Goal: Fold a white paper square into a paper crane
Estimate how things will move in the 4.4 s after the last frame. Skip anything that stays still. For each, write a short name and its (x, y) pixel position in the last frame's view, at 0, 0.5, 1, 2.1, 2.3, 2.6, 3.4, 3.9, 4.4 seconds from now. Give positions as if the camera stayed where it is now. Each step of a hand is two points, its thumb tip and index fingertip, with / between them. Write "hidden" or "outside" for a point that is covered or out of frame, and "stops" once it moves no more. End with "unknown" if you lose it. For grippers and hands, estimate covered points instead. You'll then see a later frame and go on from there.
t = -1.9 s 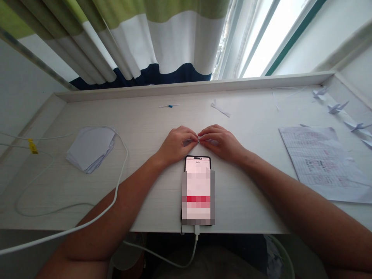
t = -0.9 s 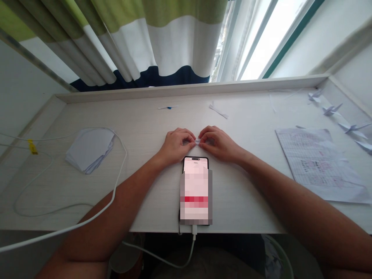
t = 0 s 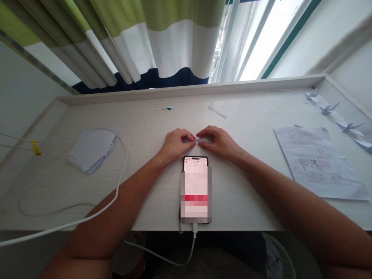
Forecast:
partly folded white paper crane: (197, 140) (197, 141) (197, 141) (198, 142) (198, 142) (198, 141) (198, 141) (197, 141) (200, 132)
left hand: (195, 142)/(193, 144) (194, 142)/(193, 143) (194, 142)/(193, 143) (194, 141)/(196, 143) (194, 141)/(196, 143) (194, 141)/(196, 143) (194, 142)/(196, 141) (194, 142)/(196, 140) (198, 136)/(193, 125)
right hand: (201, 142)/(197, 139) (200, 142)/(196, 142) (201, 140)/(196, 141) (207, 130)/(210, 130) (206, 136)/(203, 133) (206, 144)/(199, 136) (207, 137)/(200, 137) (201, 143)/(196, 142) (201, 134)/(204, 134)

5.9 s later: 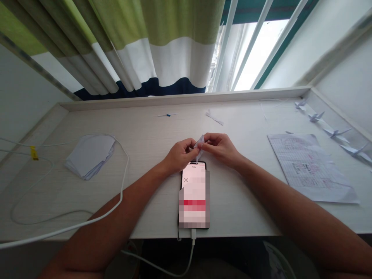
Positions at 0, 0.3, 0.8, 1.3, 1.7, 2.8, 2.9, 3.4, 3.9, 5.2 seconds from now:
left hand: (203, 148)/(196, 152) (204, 148)/(197, 153) (203, 147)/(198, 151) (200, 141)/(195, 146) (201, 144)/(196, 150) (204, 151)/(199, 153) (204, 152)/(197, 150) (199, 141)/(196, 131) (196, 147)/(196, 145) (196, 150)/(195, 152)
right hand: (197, 144)/(199, 146) (197, 144)/(201, 147) (208, 132)/(201, 140) (198, 144)/(201, 148) (198, 143)/(201, 147) (198, 144)/(201, 150) (197, 145)/(202, 149) (200, 143)/(197, 145) (198, 153)/(194, 152) (200, 151)/(195, 152)

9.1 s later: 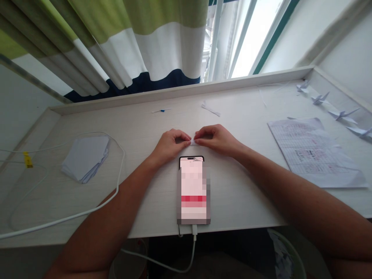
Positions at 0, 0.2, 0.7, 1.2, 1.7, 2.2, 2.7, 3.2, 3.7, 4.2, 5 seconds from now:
left hand: (191, 142)/(191, 143) (190, 142)/(191, 143) (190, 142)/(191, 143) (193, 143)/(192, 145) (191, 143)/(190, 146) (190, 142)/(189, 144) (187, 138)/(187, 137) (185, 140)/(188, 138) (190, 140)/(189, 138) (189, 142)/(192, 138) (189, 142)/(192, 134)

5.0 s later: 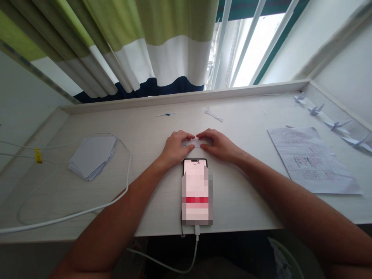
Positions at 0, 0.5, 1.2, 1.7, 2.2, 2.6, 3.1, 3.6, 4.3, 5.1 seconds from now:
left hand: (192, 145)/(195, 138) (192, 143)/(190, 141) (195, 147)/(196, 148) (196, 150)/(197, 149) (193, 148)/(197, 146) (194, 146)/(195, 148) (194, 144)/(193, 147) stops
right hand: (202, 145)/(195, 138) (202, 144)/(194, 139) (202, 148)/(193, 145) (197, 149)/(196, 149) (197, 148)/(195, 150) (198, 146)/(196, 148) (198, 142)/(197, 144) (199, 143)/(198, 141) stops

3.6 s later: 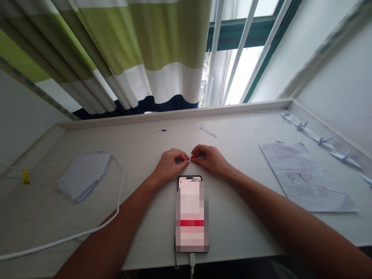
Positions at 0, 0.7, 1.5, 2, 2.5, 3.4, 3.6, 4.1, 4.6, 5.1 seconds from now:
partly folded white paper crane: (191, 159) (191, 160) (191, 160) (190, 160) (191, 160) (186, 159) (186, 159) (188, 152) stops
left hand: (188, 161)/(187, 164) (188, 160)/(186, 163) (187, 159)/(187, 162) (187, 159)/(187, 161) (187, 159)/(187, 161) (182, 152)/(183, 154) (181, 149)/(183, 150) (191, 155)/(188, 159) (194, 153)/(192, 153) (189, 150)/(190, 154)

